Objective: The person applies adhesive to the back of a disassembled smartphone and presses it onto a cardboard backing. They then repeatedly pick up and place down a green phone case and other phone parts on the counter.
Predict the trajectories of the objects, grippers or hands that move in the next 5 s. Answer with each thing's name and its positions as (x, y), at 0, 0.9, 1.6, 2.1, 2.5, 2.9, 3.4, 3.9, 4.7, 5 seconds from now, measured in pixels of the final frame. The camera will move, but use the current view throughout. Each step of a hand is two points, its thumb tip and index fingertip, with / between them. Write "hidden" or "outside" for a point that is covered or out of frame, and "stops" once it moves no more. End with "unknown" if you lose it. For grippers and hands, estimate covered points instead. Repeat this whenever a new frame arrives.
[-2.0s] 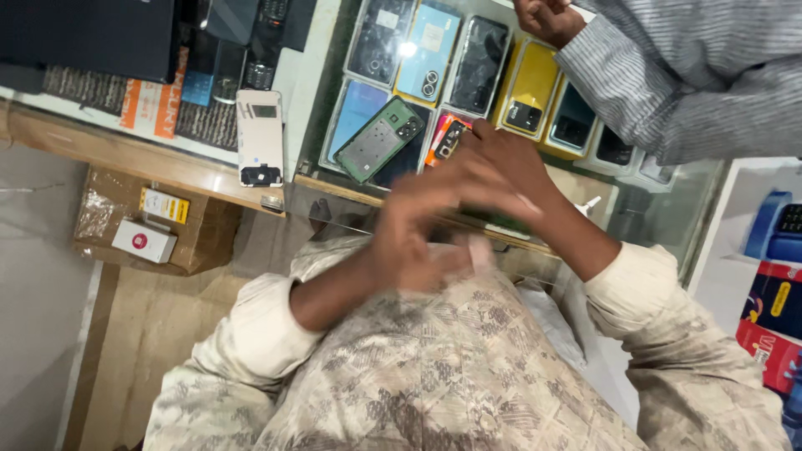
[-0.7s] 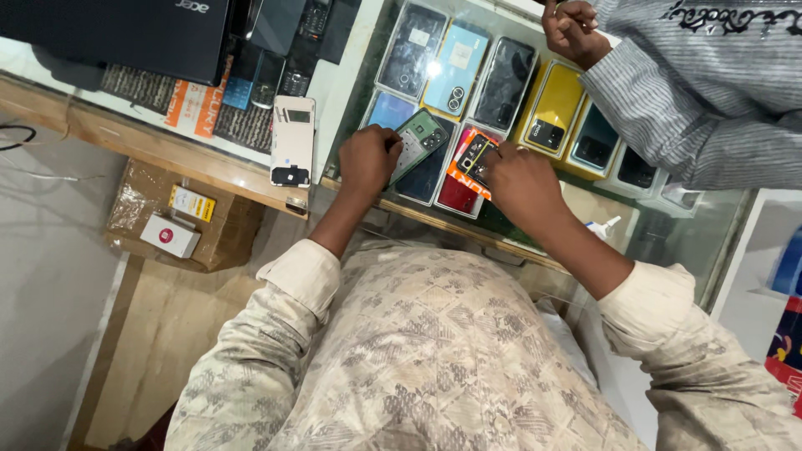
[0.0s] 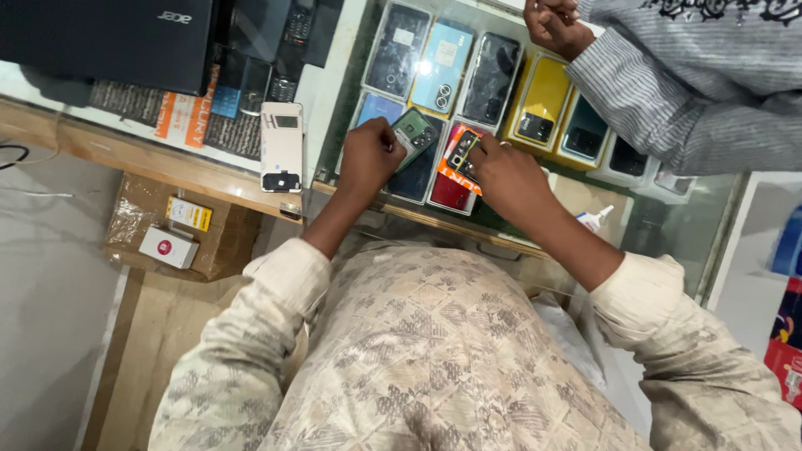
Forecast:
green-handled screwdriver: hidden (496, 180) (505, 195) (498, 168) (472, 153) (470, 153) hidden hidden hidden hidden
left hand: (396, 145)/(389, 143) (439, 175)/(438, 171) (441, 182)/(440, 177) (444, 188)/(441, 162) (453, 202)/(459, 152) (450, 203)/(460, 154) (446, 187)/(449, 147) (386, 127)/(384, 121) (397, 116)/(390, 115) (398, 114)/(391, 115)
right hand: (475, 174)/(485, 166) (482, 182)/(486, 170) (490, 194)/(491, 183) (485, 173)/(493, 164) (472, 160)/(478, 150) (470, 161)/(474, 150) (466, 154)/(477, 149) (463, 160)/(475, 151) (454, 149)/(467, 145) (458, 146)/(470, 143)

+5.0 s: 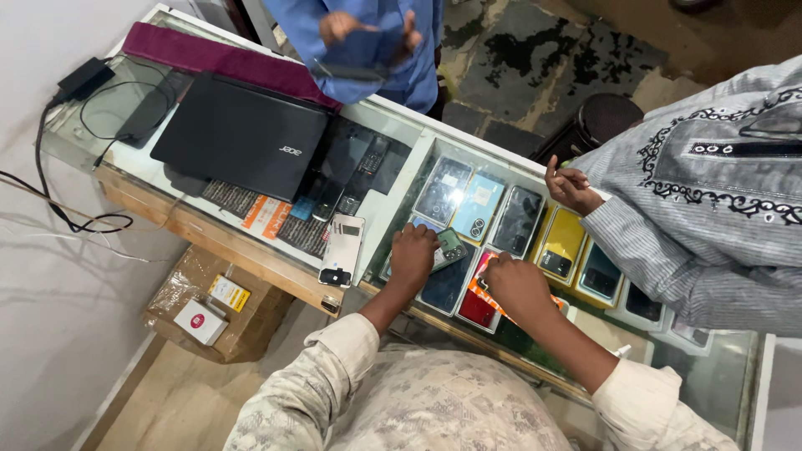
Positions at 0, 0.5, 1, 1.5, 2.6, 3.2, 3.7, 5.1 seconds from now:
green-handled screwdriver: hidden hidden hidden (517, 287) (537, 303) (549, 314) (547, 325) (534, 264)
disassembled black smartphone: (484, 282) (484, 282) (484, 282) (484, 282) (484, 282) (484, 282) (484, 282) (527, 298)
left hand: (439, 242)/(433, 242) (449, 247)/(445, 246) (468, 275)/(468, 267) (468, 274)/(467, 268) (482, 282)/(482, 276) (486, 299)/(488, 292) (488, 312)/(492, 303) (503, 317)/(515, 261)
right hand: (489, 277)/(500, 276) (490, 276)/(500, 274) (492, 280)/(494, 271) (506, 289)/(512, 280) (527, 303)/(530, 291) (537, 313)/(537, 303) (539, 327)/(542, 317) (526, 269)/(536, 262)

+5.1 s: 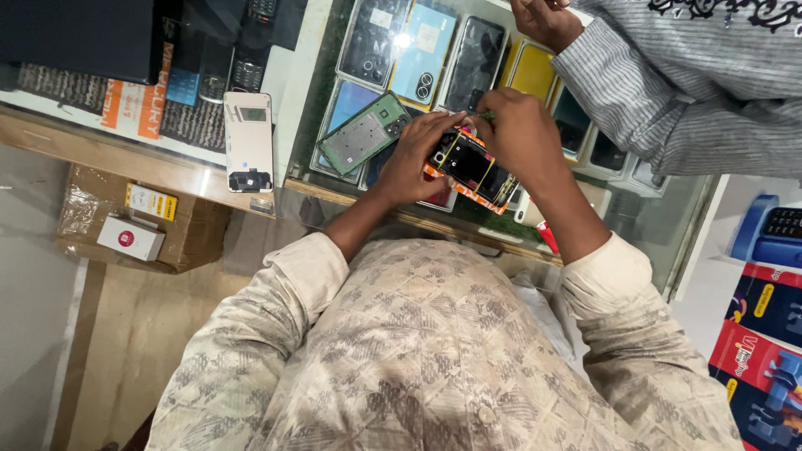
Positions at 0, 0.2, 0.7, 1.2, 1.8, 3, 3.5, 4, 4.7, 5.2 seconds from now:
left hand: (449, 183)/(460, 114) (448, 184)/(460, 115) (449, 184)/(459, 115) (449, 180)/(458, 115) (410, 168)/(414, 148) (377, 111)/(375, 103) (366, 103)/(368, 93) (372, 111)/(372, 102) (360, 100)/(357, 92) (371, 108)/(373, 95)

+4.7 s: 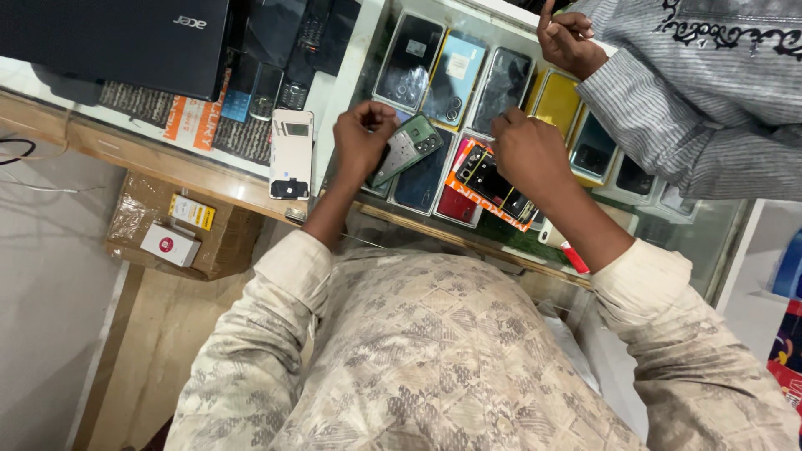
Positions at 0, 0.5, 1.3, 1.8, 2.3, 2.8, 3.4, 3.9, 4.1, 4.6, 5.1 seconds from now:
green-handled screwdriver: hidden hidden (505, 144) (547, 174) (556, 186) (509, 176) (467, 149) (468, 145) (473, 144) (500, 162) (512, 173)
left hand: (395, 121)/(393, 115) (405, 129)/(407, 118) (420, 147)/(415, 145) (418, 148)/(410, 146) (412, 136)/(408, 134) (394, 123)/(395, 116) (384, 158)/(384, 152) (393, 149)/(395, 146) (393, 148)/(396, 144) (426, 137)/(446, 144) (449, 145)/(457, 153)
right hand: (495, 145)/(502, 136) (493, 150)/(502, 137) (498, 150)/(506, 142) (529, 171)/(540, 165) (541, 181)/(550, 171) (497, 175)/(502, 164) (459, 149)/(462, 139) (457, 146)/(460, 137) (463, 145)/(465, 135) (489, 162)/(487, 154) (503, 171)/(502, 161)

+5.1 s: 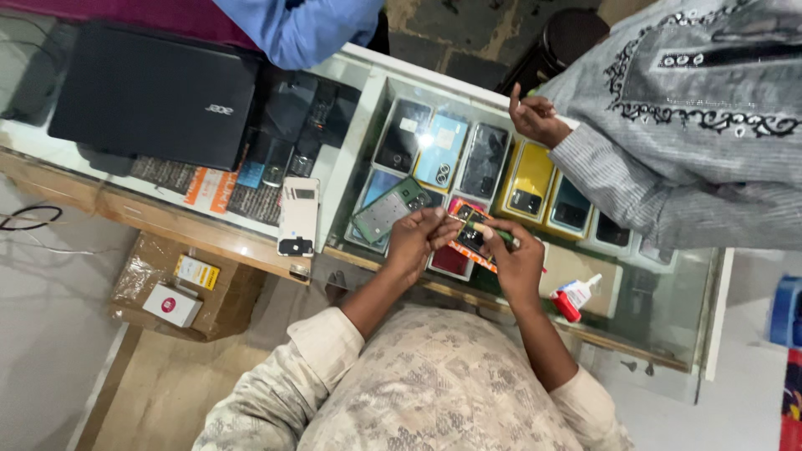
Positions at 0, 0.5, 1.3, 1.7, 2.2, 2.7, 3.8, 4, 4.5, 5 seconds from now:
green-handled screwdriver: (496, 233) (509, 251) (512, 263) (526, 254) (490, 224) (482, 211) (473, 209) hidden hidden hidden
left hand: (438, 210)/(445, 216) (450, 232)/(455, 234) (459, 255)/(465, 258) (440, 258)/(441, 237) (457, 267)/(455, 215) (464, 269)/(465, 212) (456, 255)/(461, 208) (442, 250)/(445, 223) (365, 218)/(363, 211) (376, 214)/(372, 212)
right hand: (488, 231)/(486, 223) (498, 247)/(498, 237) (503, 268)/(506, 255) (512, 252)/(520, 242) (483, 229)/(490, 218) (475, 215)/(485, 208) (470, 216)/(481, 208) (471, 214)/(484, 208) (468, 213)/(480, 207) (477, 210)/(485, 207)

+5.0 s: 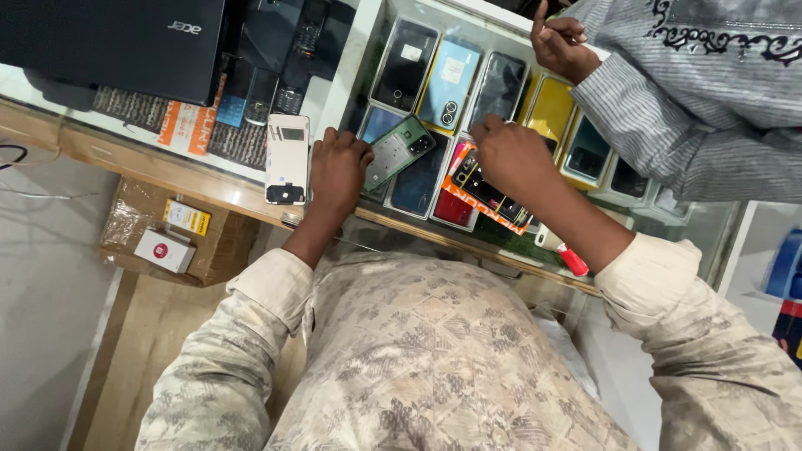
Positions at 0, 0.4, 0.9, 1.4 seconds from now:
left hand: (372, 154)/(368, 153) (374, 151)/(369, 150) (411, 169)/(407, 162) (421, 176)/(424, 174)

